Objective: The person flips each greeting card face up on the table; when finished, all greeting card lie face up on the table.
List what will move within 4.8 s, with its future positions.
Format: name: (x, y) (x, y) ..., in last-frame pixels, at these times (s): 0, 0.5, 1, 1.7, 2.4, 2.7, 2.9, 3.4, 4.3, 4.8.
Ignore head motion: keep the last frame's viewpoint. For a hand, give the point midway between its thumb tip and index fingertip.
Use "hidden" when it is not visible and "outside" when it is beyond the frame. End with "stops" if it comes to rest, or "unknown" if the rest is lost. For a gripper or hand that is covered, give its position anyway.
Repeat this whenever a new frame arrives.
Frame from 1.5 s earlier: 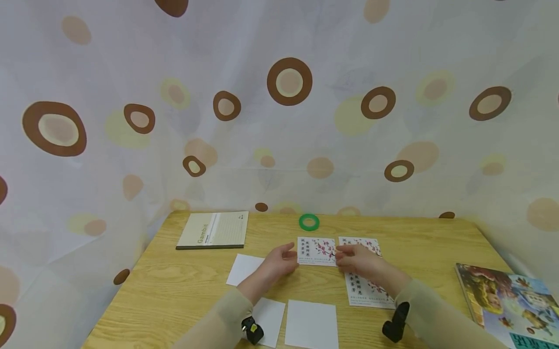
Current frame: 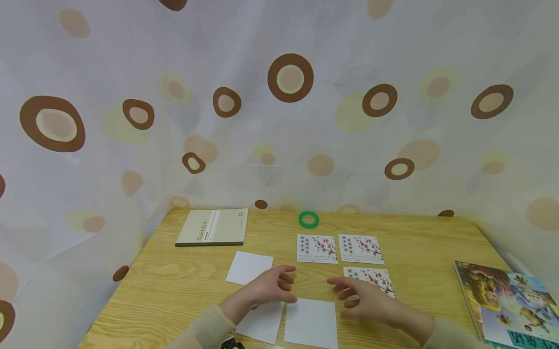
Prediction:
left hand: (302, 280) (303, 284) (303, 285) (304, 289) (304, 289) (305, 291) (305, 291) (306, 293) stops
right hand: (336, 293) (333, 312) (330, 333) (328, 335) (330, 333) (332, 331) (333, 331) (336, 328) (338, 326) (338, 319)

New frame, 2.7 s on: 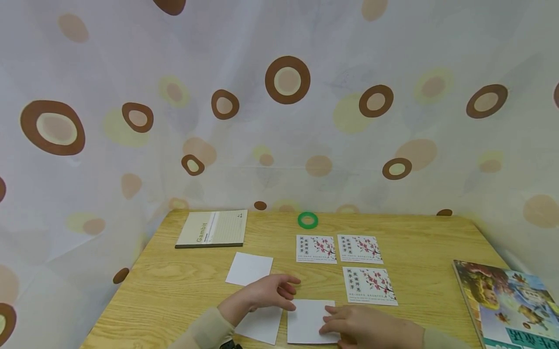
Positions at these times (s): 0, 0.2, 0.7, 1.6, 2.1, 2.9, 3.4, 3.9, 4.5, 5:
carnation greeting card: (313, 322) (313, 321) (313, 319) (313, 318) (313, 317) (314, 310) (320, 305) (317, 301) (322, 286) (321, 278)
left hand: (304, 291) (304, 291) (305, 293) (307, 293) (307, 295) (311, 301) (311, 295) (310, 283) (306, 272) (303, 267)
right hand: (331, 331) (333, 331) (335, 328) (338, 325) (337, 319) (338, 303) (338, 291) (341, 282) (348, 271) (347, 262)

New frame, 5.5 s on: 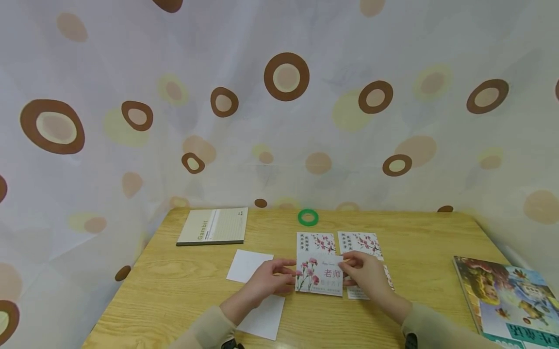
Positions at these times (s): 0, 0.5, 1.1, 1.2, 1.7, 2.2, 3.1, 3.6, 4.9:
left hand: (302, 266) (303, 269) (303, 270) (303, 270) (303, 269) (301, 267) (280, 255) (259, 250) (236, 254)
right hand: (344, 257) (343, 260) (342, 261) (342, 262) (341, 263) (341, 261) (328, 247) (308, 248) (286, 256)

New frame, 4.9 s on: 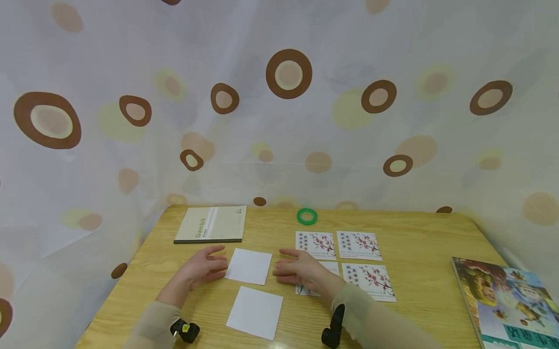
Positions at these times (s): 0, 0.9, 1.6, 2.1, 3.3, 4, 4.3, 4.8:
plum blossom greeting card: (249, 267) (252, 266) (262, 262) (269, 255) (276, 247) (277, 254) (276, 253) (275, 249)
left hand: (235, 253) (239, 255) (251, 254) (255, 247) (261, 241) (266, 244) (265, 243) (263, 240)
right hand: (285, 255) (282, 256) (290, 250) (296, 246) (304, 237) (303, 239) (302, 240) (300, 236)

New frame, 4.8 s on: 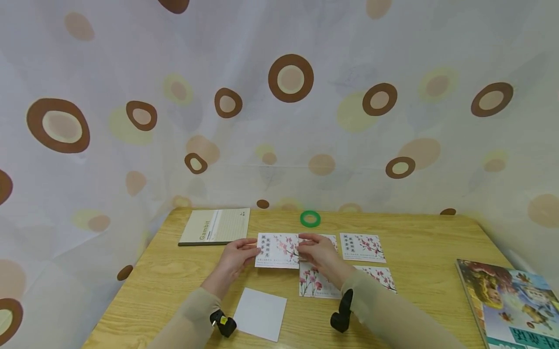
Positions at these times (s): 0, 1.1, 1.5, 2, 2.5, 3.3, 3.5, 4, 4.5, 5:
left hand: (266, 242) (266, 238) (265, 238) (265, 240) (263, 240) (257, 255) (254, 261) (249, 270) (249, 277) (252, 278)
right hand: (303, 238) (305, 236) (306, 237) (305, 237) (306, 237) (307, 253) (308, 261) (306, 281) (303, 294) (301, 292)

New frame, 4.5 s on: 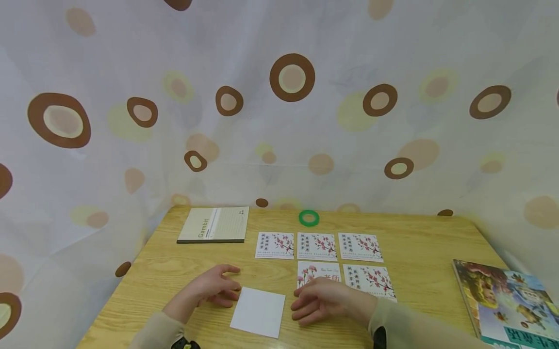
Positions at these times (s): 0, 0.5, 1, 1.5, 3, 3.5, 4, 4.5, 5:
plum blossom greeting card: (258, 312) (260, 313) (262, 310) (265, 303) (276, 282) (278, 275) (279, 272) (277, 275) (274, 275)
left hand: (248, 275) (250, 277) (251, 278) (253, 277) (262, 271) (264, 268) (264, 268) (265, 267) (261, 263)
right hand: (301, 292) (300, 291) (299, 288) (303, 277) (307, 267) (309, 262) (311, 260) (309, 264) (306, 265)

